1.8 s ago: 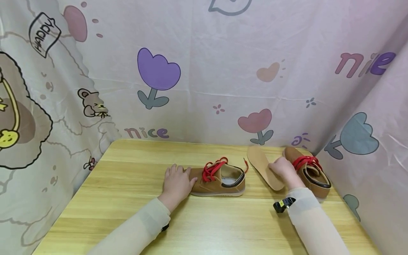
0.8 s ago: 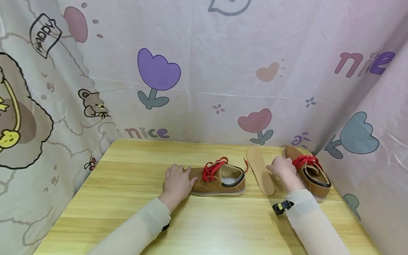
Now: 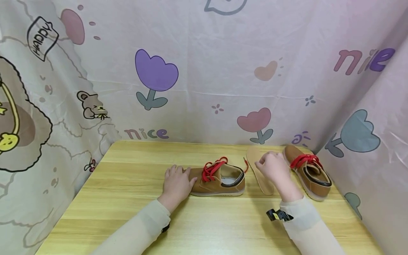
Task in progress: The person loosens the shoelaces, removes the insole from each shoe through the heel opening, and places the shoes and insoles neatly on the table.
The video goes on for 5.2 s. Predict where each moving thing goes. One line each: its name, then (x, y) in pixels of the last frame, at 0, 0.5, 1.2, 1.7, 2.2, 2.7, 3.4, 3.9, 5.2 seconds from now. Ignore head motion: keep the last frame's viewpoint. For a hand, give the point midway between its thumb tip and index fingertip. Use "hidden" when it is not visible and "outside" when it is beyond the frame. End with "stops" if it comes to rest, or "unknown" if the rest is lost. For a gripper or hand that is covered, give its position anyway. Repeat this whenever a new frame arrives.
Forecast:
right hand: (256, 166) (246, 170) (239, 175) (237, 182) (236, 185) (231, 178) (230, 184) (227, 177) (215, 186)

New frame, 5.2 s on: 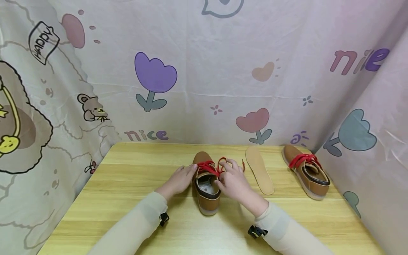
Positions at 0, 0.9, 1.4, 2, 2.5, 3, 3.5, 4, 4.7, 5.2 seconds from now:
brown shoe with red laces: (206, 182) (202, 182) (203, 182) (203, 182) (203, 182) (203, 181) (197, 180) (184, 180) (167, 179) (157, 179)
left hand: (192, 166) (192, 163) (192, 164) (202, 167) (213, 171) (211, 174) (201, 174) (187, 173) (168, 172) (158, 171)
right hand: (215, 186) (208, 188) (212, 187) (219, 184) (227, 181) (233, 177) (240, 173) (246, 169) (257, 166) (264, 164)

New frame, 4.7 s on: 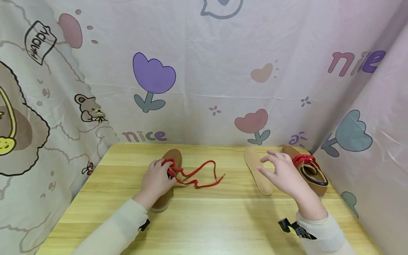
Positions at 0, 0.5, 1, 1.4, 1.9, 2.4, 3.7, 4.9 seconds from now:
brown shoe with red laces: (166, 180) (155, 180) (149, 180) (142, 180) (133, 181) (124, 181) (109, 178) (107, 178)
left hand: (167, 173) (156, 172) (150, 172) (142, 171) (133, 173) (124, 172) (109, 170) (111, 167)
right hand: (256, 167) (263, 165) (269, 162) (275, 160) (283, 159) (290, 156) (301, 154) (303, 156)

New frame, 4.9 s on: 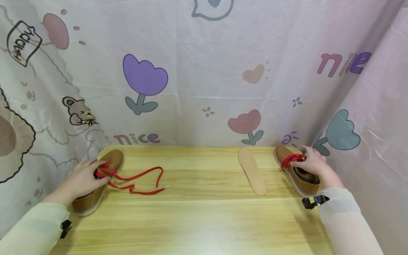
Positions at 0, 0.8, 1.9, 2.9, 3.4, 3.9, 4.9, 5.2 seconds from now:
brown shoe with red laces: (298, 171) (298, 171) (296, 172) (295, 172) (295, 172) (293, 173) (288, 174) (286, 173)
left hand: (102, 171) (116, 169) (141, 174) (163, 176) (170, 174) (176, 174) (191, 173) (196, 172)
right hand: (295, 156) (295, 158) (294, 163) (293, 168) (294, 167) (294, 169) (288, 169) (285, 167)

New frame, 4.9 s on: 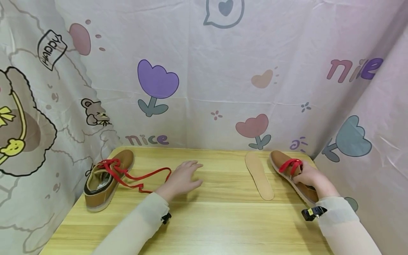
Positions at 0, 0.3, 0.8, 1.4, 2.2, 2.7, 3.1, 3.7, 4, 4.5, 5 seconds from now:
brown shoe with red laces: (296, 178) (293, 176) (285, 176) (274, 178) (261, 180) (254, 182) (247, 184) (236, 188) (230, 190) (223, 192) (218, 193)
left hand: (198, 174) (203, 174) (213, 171) (224, 167) (231, 162) (234, 165) (227, 168) (214, 176) (208, 179) (202, 184) (197, 187)
right hand: (296, 173) (293, 172) (284, 171) (273, 173) (259, 177) (252, 180) (247, 183) (232, 187) (226, 188) (220, 191) (215, 193)

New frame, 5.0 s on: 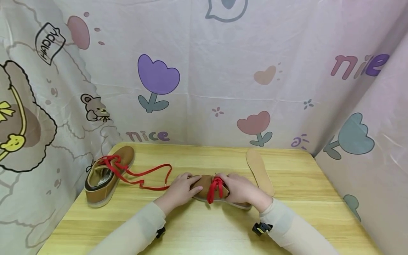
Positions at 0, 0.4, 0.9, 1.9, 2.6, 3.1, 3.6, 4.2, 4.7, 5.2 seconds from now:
left hand: (198, 184) (197, 184) (200, 184) (194, 188) (190, 188) stops
right hand: (216, 190) (216, 190) (225, 189) (225, 190) (223, 189) (222, 188) (210, 172) (200, 176) (202, 180) (208, 160)

